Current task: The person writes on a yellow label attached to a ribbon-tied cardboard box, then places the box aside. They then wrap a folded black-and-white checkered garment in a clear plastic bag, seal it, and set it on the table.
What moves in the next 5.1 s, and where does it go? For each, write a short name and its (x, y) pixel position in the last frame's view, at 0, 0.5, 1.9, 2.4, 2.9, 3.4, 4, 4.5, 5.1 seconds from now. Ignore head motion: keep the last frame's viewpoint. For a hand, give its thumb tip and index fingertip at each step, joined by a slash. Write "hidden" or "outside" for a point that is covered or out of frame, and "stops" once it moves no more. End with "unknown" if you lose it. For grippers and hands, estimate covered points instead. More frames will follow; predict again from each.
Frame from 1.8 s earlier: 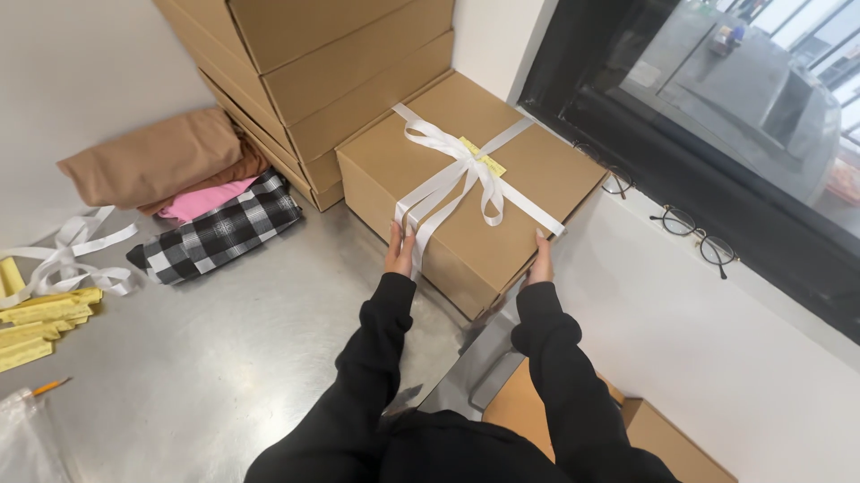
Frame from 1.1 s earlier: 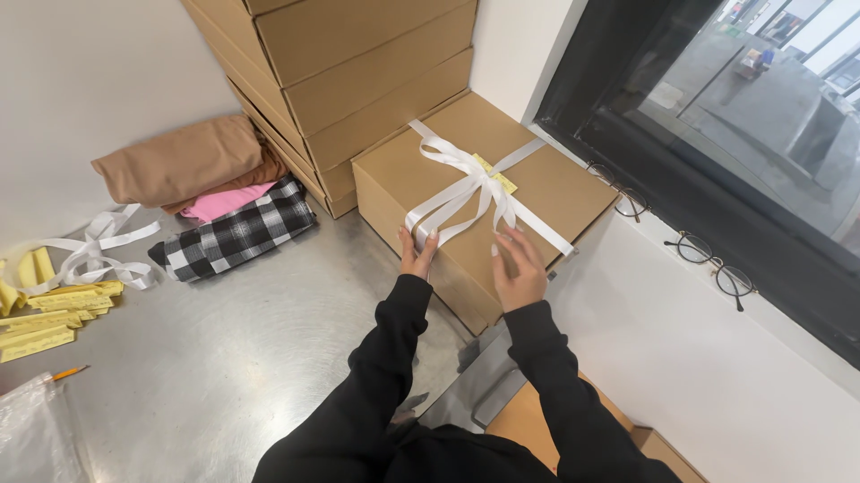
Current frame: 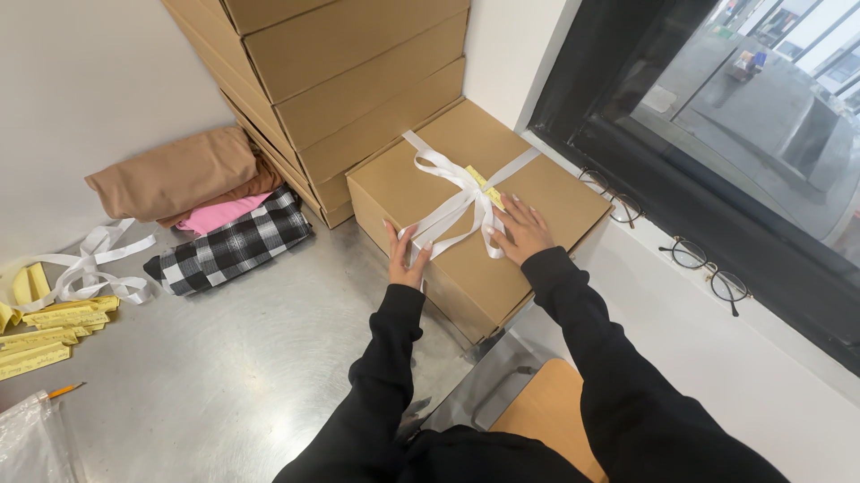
clear plastic bag: (32, 443) (32, 443) (32, 443) (32, 443) outside outside outside outside outside
left hand: (432, 244)/(415, 223) (413, 260)/(402, 244) outside outside outside outside outside (151, 460)/(158, 461) (48, 459)/(42, 430)
right hand: (489, 230)/(491, 208) (499, 224)/(495, 203) outside outside outside (128, 422)/(130, 428) (173, 444)/(159, 422) (76, 458)/(89, 408) (74, 452)/(71, 433)

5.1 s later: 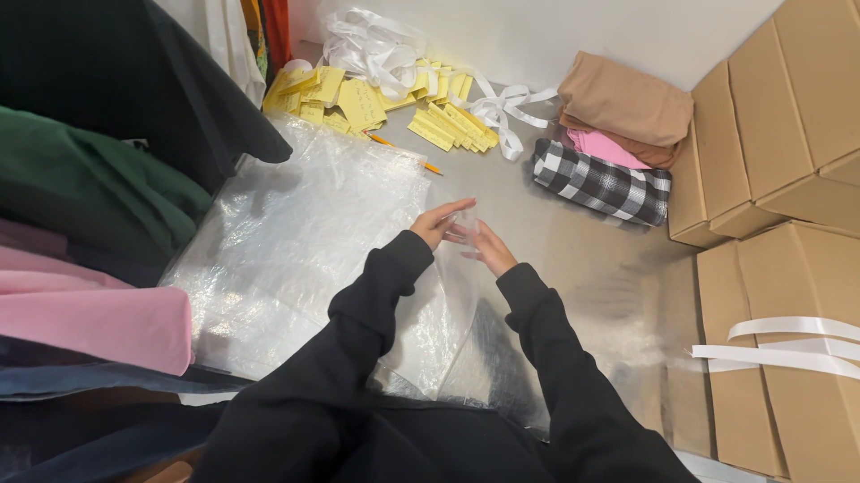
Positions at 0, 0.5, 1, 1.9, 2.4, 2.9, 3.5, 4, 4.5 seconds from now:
clear plastic bag: (370, 275) (378, 278) (399, 297) (372, 278) (355, 244) (349, 247) (355, 246) (357, 238) (347, 239)
left hand: (456, 217)/(472, 199) (470, 214)/(467, 220) (446, 200)/(447, 200) (383, 185)/(389, 187) (458, 233)/(440, 217) (468, 226)/(464, 232) (452, 220)/(450, 226) (469, 215)/(461, 218) (467, 229)/(461, 231)
right hand: (469, 229)/(462, 212) (480, 217)/(474, 224) (457, 234)/(464, 238) (483, 275)/(490, 251) (466, 255)/(469, 232) (473, 248)/(470, 227) (503, 240)/(512, 230) (604, 187)/(588, 203) (610, 158)/(596, 179)

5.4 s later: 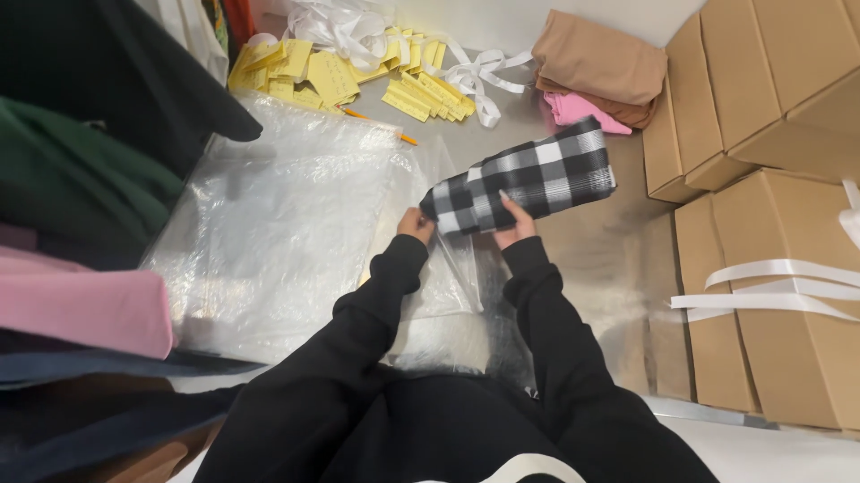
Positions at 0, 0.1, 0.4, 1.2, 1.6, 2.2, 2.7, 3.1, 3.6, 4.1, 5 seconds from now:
clear plastic bag: (336, 241) (336, 244) (336, 244) (335, 260) (352, 276) (370, 268) (381, 254) (445, 232) (520, 244) (511, 253) (479, 260)
black-and-white checkered garment: (521, 181) (527, 184) (516, 195) (463, 249) (442, 262) (413, 242) (404, 255) (458, 258) (537, 294) (520, 292) (477, 288)
left hand: (432, 220)/(428, 217) (431, 215)/(425, 216) (441, 211)/(434, 218) (454, 215)/(448, 226) (455, 220)/(444, 232) (479, 246)/(471, 254) (453, 254)/(457, 238) (520, 280)/(528, 270) (545, 318)/(558, 306) (465, 332)/(438, 324) (401, 336)/(394, 336)
right hand: (499, 196)/(500, 189) (501, 196)/(504, 190) (496, 209)/(501, 200) (482, 233)/(482, 230) (457, 234)/(463, 230) (451, 225)/(447, 230) (446, 235)/(439, 238) (511, 260)/(499, 260) (574, 304)/(558, 299) (542, 296)/(547, 297) (578, 312)/(582, 309)

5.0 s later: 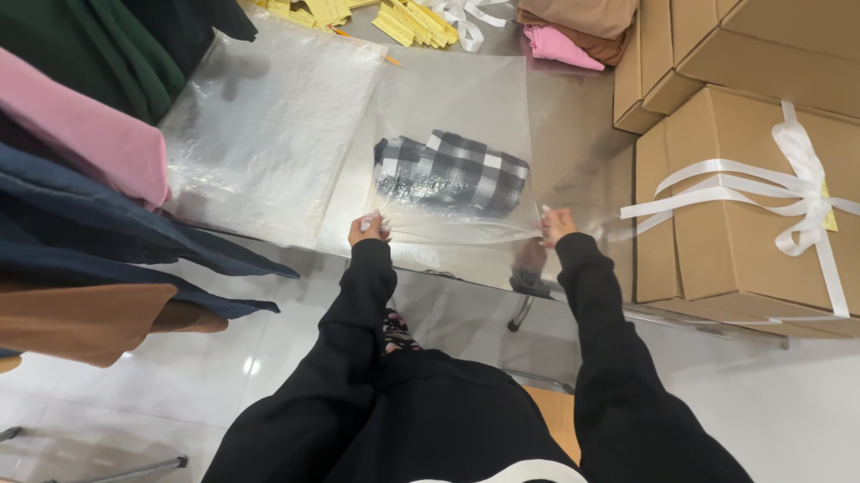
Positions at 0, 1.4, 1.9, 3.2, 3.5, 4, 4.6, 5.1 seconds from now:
clear plastic bag: (454, 150) (461, 142) (469, 141) (462, 148) (448, 149) (471, 150) (474, 157) (463, 134)
black-and-white checkered garment: (450, 174) (454, 157) (474, 138) (461, 103) (448, 96) (481, 94) (478, 80) (478, 80)
left hand: (378, 213)/(373, 216) (467, 192)/(433, 184) (468, 208)/(461, 164) (395, 145)/(384, 138) (427, 125)/(410, 138) (468, 130)/(449, 120) (464, 125)/(444, 119) (387, 186)/(390, 174)
right hand: (544, 208)/(549, 210) (520, 195)/(526, 200) (525, 187)/(529, 188) (526, 202)/(527, 190) (496, 173)/(517, 172) (510, 184)/(522, 168) (522, 191)/(537, 189) (514, 198)/(515, 198)

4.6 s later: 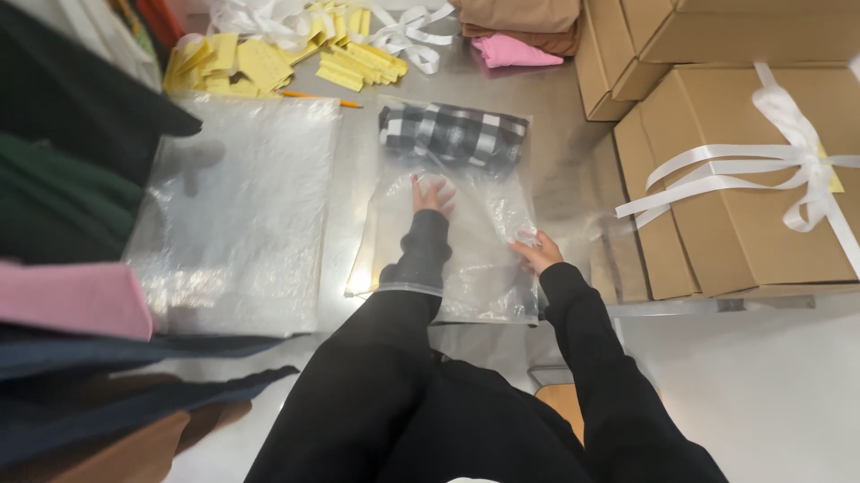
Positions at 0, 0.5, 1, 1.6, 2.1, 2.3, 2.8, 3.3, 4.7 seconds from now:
clear plastic bag: (450, 212) (433, 204) (429, 207) (436, 213) (452, 221) (450, 224) (454, 221) (462, 215) (438, 206)
left hand: (432, 179)/(410, 174) (367, 281)/(367, 266) (332, 282)/(338, 285) (357, 296)/(357, 299) (393, 306)/(398, 324) (393, 303)/(398, 320) (404, 301)/(405, 318) (417, 299)/(419, 313) (373, 301)/(370, 316)
right hand: (509, 243)/(524, 232) (503, 254)/(503, 250) (495, 287)/(456, 275) (454, 285)/(451, 290) (386, 320)/(394, 343) (390, 317)/(398, 340) (396, 313)/(400, 331) (414, 307)/(416, 321) (517, 270)/(508, 275)

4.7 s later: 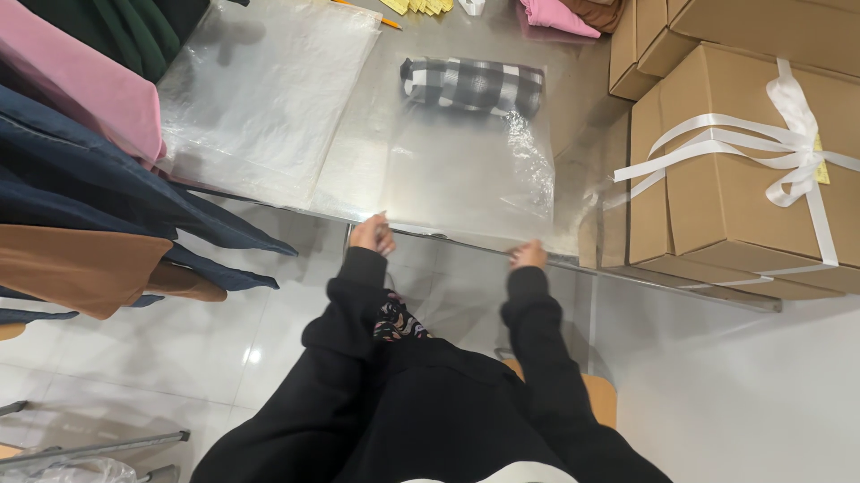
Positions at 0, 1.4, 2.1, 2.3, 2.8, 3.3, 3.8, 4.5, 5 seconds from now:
clear plastic bag: (470, 150) (480, 149) (480, 146) (479, 149) (481, 149) (484, 167) (485, 156) (487, 160) (494, 150)
left hand: (389, 217)/(383, 230) (437, 139)/(436, 105) (457, 143)/(452, 120) (450, 138)/(443, 120) (471, 144)/(462, 127) (441, 171)/(433, 153) (462, 211)/(451, 189) (465, 221)/(459, 199) (431, 167)/(419, 157)
right hand: (526, 239)/(517, 243) (520, 153)/(526, 132) (488, 144)/(502, 119) (506, 148)/(522, 128) (485, 152)/(491, 129) (523, 196)/(536, 175) (482, 221)/(491, 197) (484, 236)/(489, 211) (556, 182)/(559, 174)

